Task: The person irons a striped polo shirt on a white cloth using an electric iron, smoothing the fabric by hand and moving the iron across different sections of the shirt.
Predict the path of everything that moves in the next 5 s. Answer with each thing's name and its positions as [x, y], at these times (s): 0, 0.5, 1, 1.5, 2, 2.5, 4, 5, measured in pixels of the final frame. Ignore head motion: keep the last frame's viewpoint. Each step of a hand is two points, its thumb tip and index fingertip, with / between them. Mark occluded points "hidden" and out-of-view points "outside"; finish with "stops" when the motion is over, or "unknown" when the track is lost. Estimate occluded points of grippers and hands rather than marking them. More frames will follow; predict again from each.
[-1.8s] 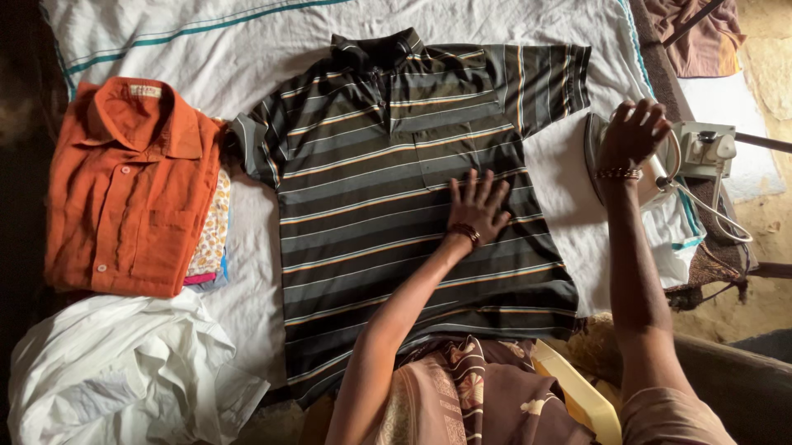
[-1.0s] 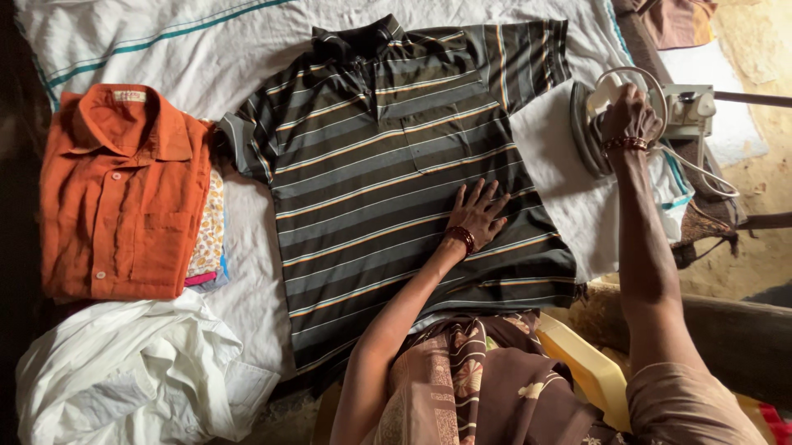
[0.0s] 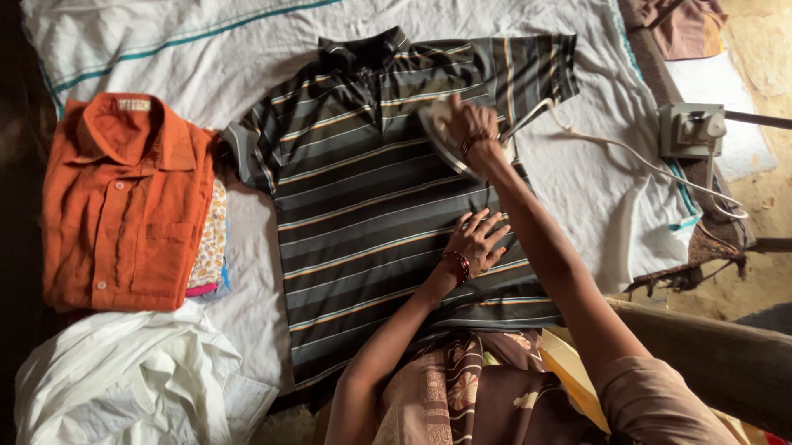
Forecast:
electric iron: [458, 136] [452, 154] [459, 100] [481, 199] [471, 96] [455, 100] [443, 81] [433, 97]
left hand: [501, 248]/[505, 226] [417, 187]/[400, 168] [342, 174]/[325, 155] [347, 170]/[329, 148] [344, 168]/[326, 147] [344, 165]/[324, 144] stops
right hand: [440, 120]/[457, 102] [431, 150]/[445, 127] [436, 94]/[452, 72] [469, 203]/[466, 176] [448, 93]/[464, 71] [439, 94]/[452, 72] [417, 79]/[427, 54] [408, 97]/[419, 76]

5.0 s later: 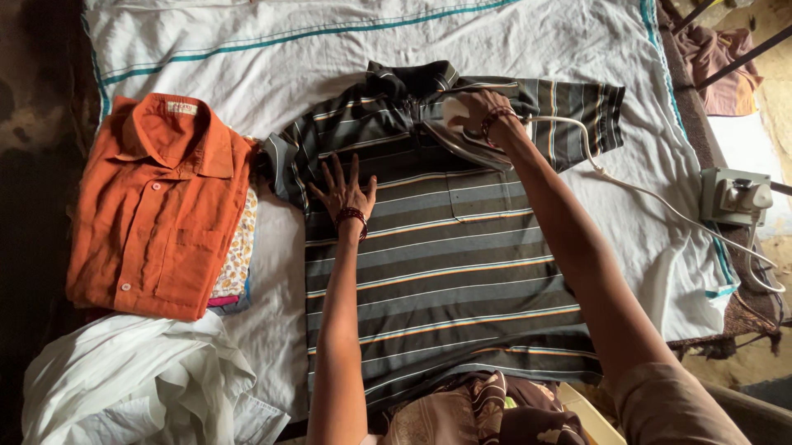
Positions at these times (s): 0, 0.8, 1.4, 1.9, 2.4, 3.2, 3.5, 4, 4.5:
electric iron: [473, 126] [494, 132] [486, 194] [478, 220] [477, 180] [478, 149] [482, 119] [485, 121] [543, 142]
right hand: [448, 123]/[461, 104] [467, 121]/[489, 107] [467, 191]/[480, 170] [458, 219]/[466, 195] [460, 180]/[469, 160] [458, 145]/[470, 123] [460, 114]/[475, 91] [460, 112]/[474, 91] [521, 130]/[537, 113]

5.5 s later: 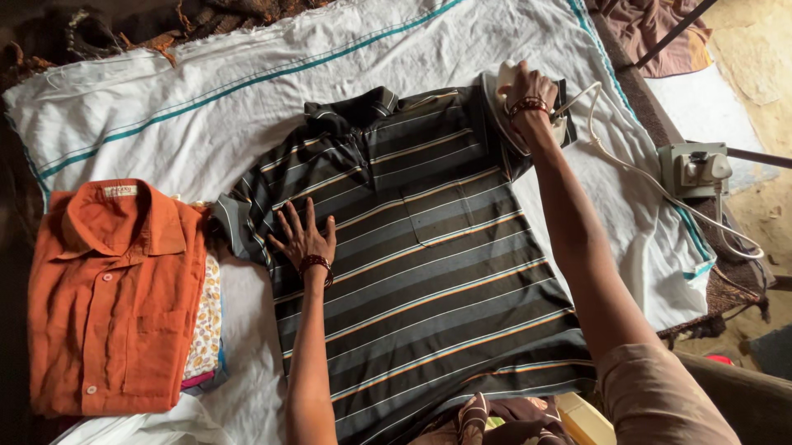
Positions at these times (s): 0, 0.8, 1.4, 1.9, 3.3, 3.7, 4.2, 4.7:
electric iron: [520, 109] [570, 111] [580, 135] [536, 150] [560, 112] [581, 142] [553, 193] [408, 260]
left hand: [330, 218]/[308, 199] [330, 219]/[307, 199] [330, 216]/[307, 196] [330, 215]/[308, 195] [328, 215]/[306, 196] [328, 213]/[305, 194] [334, 245]/[312, 224] [307, 274]/[283, 254]
right hand: [500, 90]/[522, 75] [551, 87]/[575, 74] [567, 114]/[590, 109] [517, 131]/[537, 118] [545, 86]/[569, 74] [572, 119]/[591, 118] [532, 174]/[550, 160] [384, 260]/[390, 230]

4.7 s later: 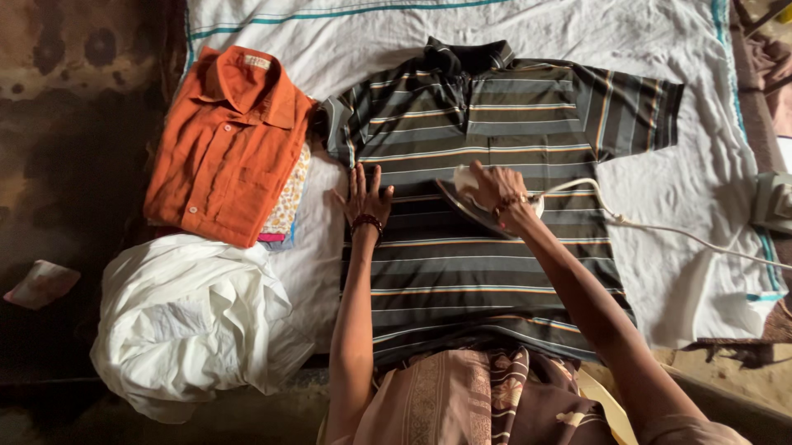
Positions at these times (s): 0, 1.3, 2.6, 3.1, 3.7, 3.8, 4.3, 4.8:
electric iron: [485, 201] [425, 137] [429, 115] [424, 110] [419, 97] [416, 104] [408, 97] [406, 91]
left hand: [390, 187]/[376, 164] [317, 113]/[309, 100] [353, 80]/[352, 67] [385, 107]/[387, 82] [371, 153]/[359, 129] [368, 156]/[356, 134] [368, 154]/[357, 132] [365, 150]/[356, 127]
right hand: [464, 193]/[477, 170] [403, 123]/[417, 112] [412, 98]/[426, 93] [406, 89]/[421, 86] [398, 79]/[409, 69] [394, 94]/[404, 81] [388, 90]/[399, 71] [388, 77]/[399, 61]

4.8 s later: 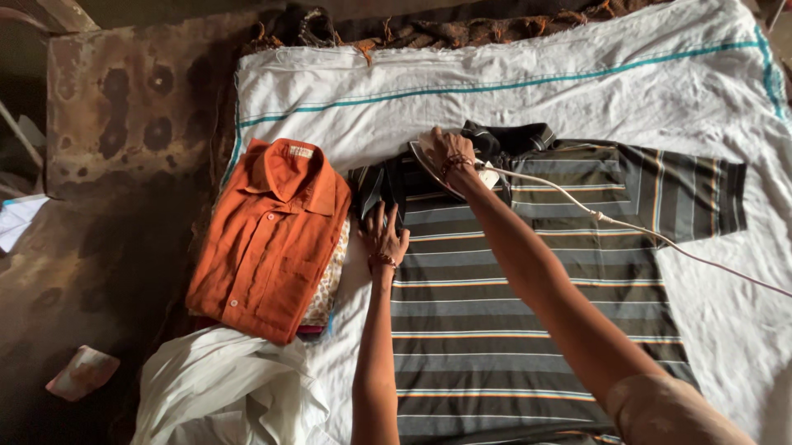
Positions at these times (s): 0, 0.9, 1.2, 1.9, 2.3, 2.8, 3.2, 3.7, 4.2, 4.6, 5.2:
electric iron: [448, 164] [477, 185] [458, 233] [456, 206] [456, 201] [456, 173] [452, 167] [465, 176] [462, 199] [447, 192] [452, 212]
left hand: [404, 229]/[395, 205] [402, 229]/[394, 204] [399, 229]/[392, 205] [399, 228]/[377, 204] [398, 228]/[377, 203] [396, 230]/[380, 203] [396, 228]/[380, 202] [393, 230]/[377, 201] [393, 229]/[375, 199] [392, 227]/[374, 198] [386, 226]/[375, 198]
right hand: [429, 151]/[441, 134] [463, 161]/[475, 155] [432, 224]/[443, 199] [429, 199]/[441, 178] [429, 201]/[435, 179] [434, 159]/[446, 143] [428, 159]/[439, 142] [446, 155]/[461, 146] [444, 185]/[458, 172] [425, 180]/[438, 164] [431, 197]/[443, 180]

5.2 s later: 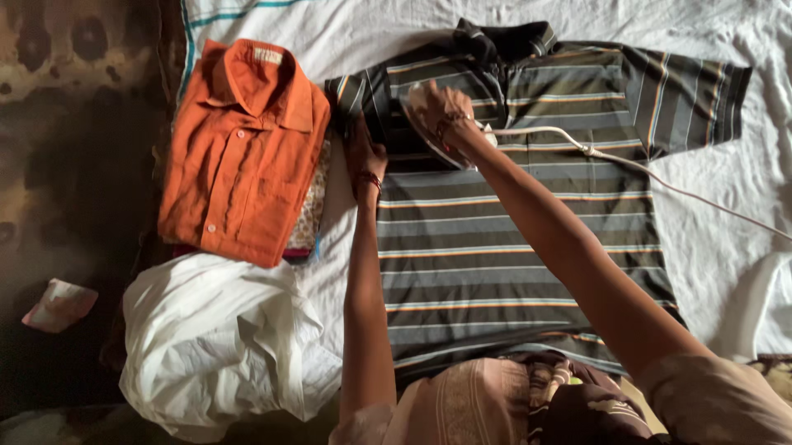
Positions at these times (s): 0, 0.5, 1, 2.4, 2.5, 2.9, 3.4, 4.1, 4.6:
electric iron: [443, 126] [427, 252] [524, 211] [575, 273] [556, 264] [631, 178] [580, 162] [613, 100] [694, 137]
left hand: [374, 144]/[361, 113] [363, 137]/[362, 111] [374, 135]/[369, 113] [433, 209]/[418, 184] [432, 208]/[417, 183] [434, 202]/[414, 176] [428, 186]/[412, 160] [426, 176]/[410, 151] [423, 178]/[408, 153]
right hand: [421, 110]/[434, 91] [399, 251]/[409, 223] [498, 197]/[517, 175] [551, 267]/[561, 239] [530, 256]/[542, 233] [603, 155]/[630, 144] [557, 152]/[576, 128] [584, 81]/[610, 65] [677, 110]/[712, 101]

